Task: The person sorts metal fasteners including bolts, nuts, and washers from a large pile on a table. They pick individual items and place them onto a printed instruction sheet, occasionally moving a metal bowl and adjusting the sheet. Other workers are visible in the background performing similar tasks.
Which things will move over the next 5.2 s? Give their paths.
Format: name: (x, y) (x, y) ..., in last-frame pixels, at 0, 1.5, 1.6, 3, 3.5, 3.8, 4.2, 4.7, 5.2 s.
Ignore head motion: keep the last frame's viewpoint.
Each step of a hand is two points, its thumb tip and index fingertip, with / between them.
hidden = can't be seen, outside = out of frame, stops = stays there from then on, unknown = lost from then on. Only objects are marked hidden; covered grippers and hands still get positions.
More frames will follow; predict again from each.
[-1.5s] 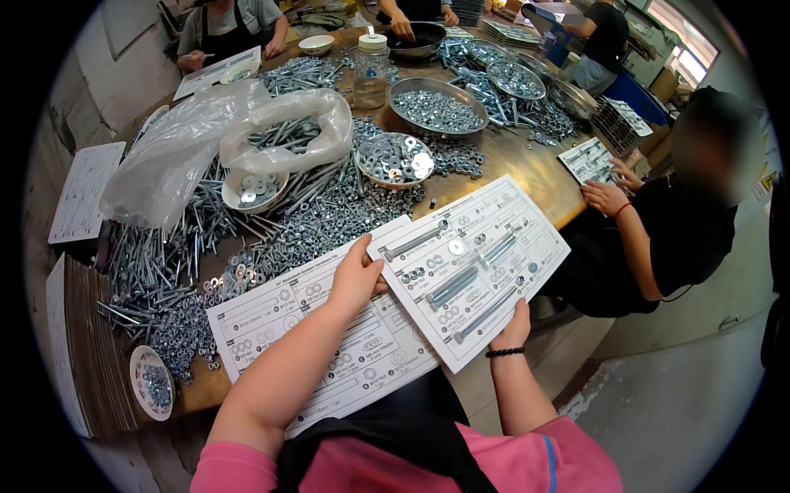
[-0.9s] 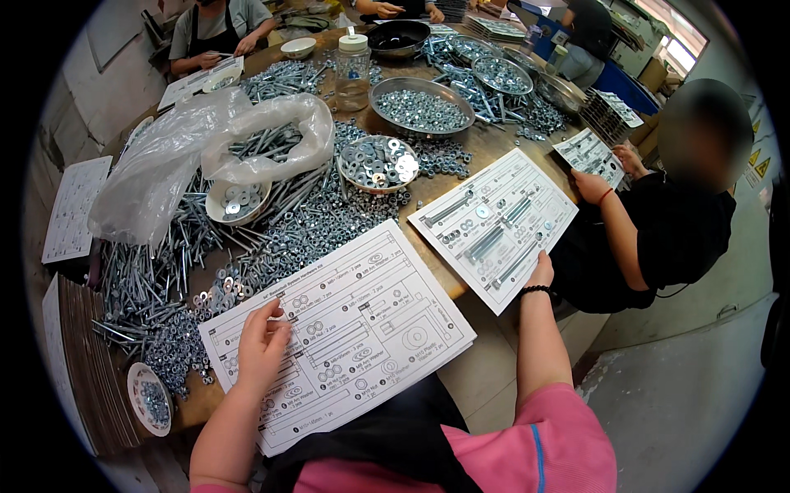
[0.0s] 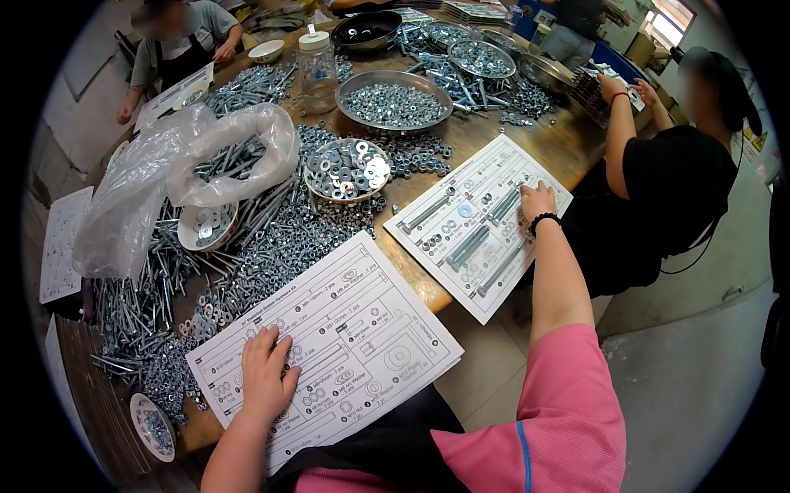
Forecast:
printed sheet filled with fasteners: (479, 226) (550, 169) stops
large hex nut: hidden hidden hidden (360, 194) (252, 333) (246, 338) stops
long hex bolt: hidden hidden hidden hidden hidden hidden (124, 357) (267, 430) (299, 435)
left hand: (296, 373)/(287, 342) (302, 370)/(294, 342) (303, 368)/(295, 341) (129, 365)/(130, 359) (117, 359)/(116, 351) (115, 353)/(110, 351) (106, 347)/(108, 347) (265, 442)/(256, 431) (280, 458)/(269, 446)
right hand: (526, 197)/(521, 190) (431, 174)/(439, 166) (431, 175)/(439, 168) (373, 191)/(374, 174) (267, 332)/(265, 322) (339, 374)/(330, 359) (362, 407)/(353, 395) (317, 417)/(298, 404) (345, 410)/(333, 401)

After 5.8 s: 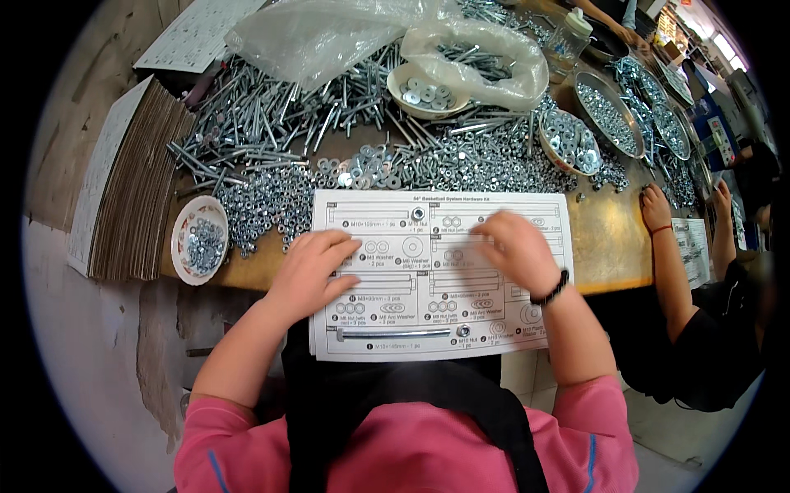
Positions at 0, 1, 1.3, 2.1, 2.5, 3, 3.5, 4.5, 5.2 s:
medium-length hex bolt: hidden (356, 195) (368, 214) stops
flat metal washer: hidden hidden hidden hidden (437, 179) (471, 256) (498, 325) stops
left hand: (353, 283)/(354, 245) (322, 219)/(316, 189) (336, 224)/(336, 209) (276, 202)/(276, 186) (313, 205)/(317, 178) (288, 258)/(287, 223) (281, 252)/(276, 219) (479, 165)/(487, 162) (515, 266)/(514, 255)
right hand: (477, 248)/(477, 235) (401, 196)/(404, 190) (406, 195)/(404, 191) (386, 165)/(386, 160) (441, 185)/(438, 178) (504, 307)/(496, 296) (502, 336)/(501, 316) (522, 175)/(518, 170) (536, 223)/(537, 220)

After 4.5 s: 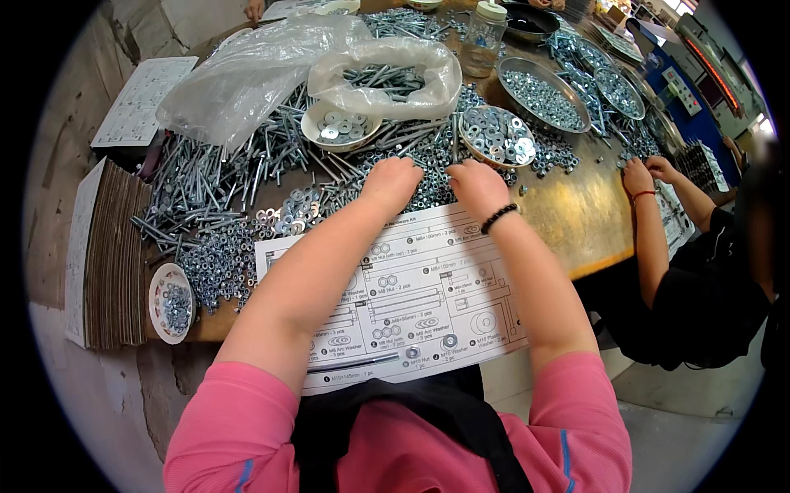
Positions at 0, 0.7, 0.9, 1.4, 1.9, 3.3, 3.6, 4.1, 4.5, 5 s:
left hand: (408, 183)/(416, 177) (456, 278)/(453, 267) (453, 285)/(449, 275) (452, 285)/(449, 275) (298, 248)/(291, 224) (256, 320)/(246, 304) (249, 317)/(243, 314) (249, 319)/(240, 306) (247, 320)/(238, 308) (245, 320)/(237, 312)
right hand: (454, 181)/(450, 178) (473, 228)/(475, 225) (484, 270)/(486, 265) (486, 275)/(486, 266) (454, 250)/(452, 238) (260, 301)/(261, 299) (259, 298)/(262, 296) (254, 295)/(256, 292) (253, 302)/(254, 302) (248, 299)/(248, 297)

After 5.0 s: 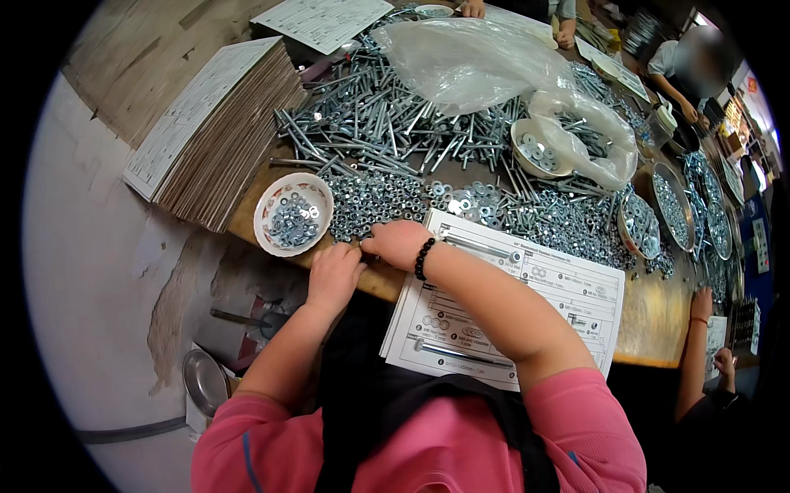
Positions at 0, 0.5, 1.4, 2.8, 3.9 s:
three hex nuts: hidden hidden (392, 247) (440, 271) (440, 271)
left hand: (362, 268)/(358, 257) (360, 267)/(356, 258) (393, 253)/(393, 241) (316, 213)/(314, 193) (311, 214)/(309, 211)
right hand: (378, 252)/(376, 250) (376, 253)/(375, 254) (534, 307)/(533, 299) (539, 167)/(545, 159) (529, 165)/(537, 161)

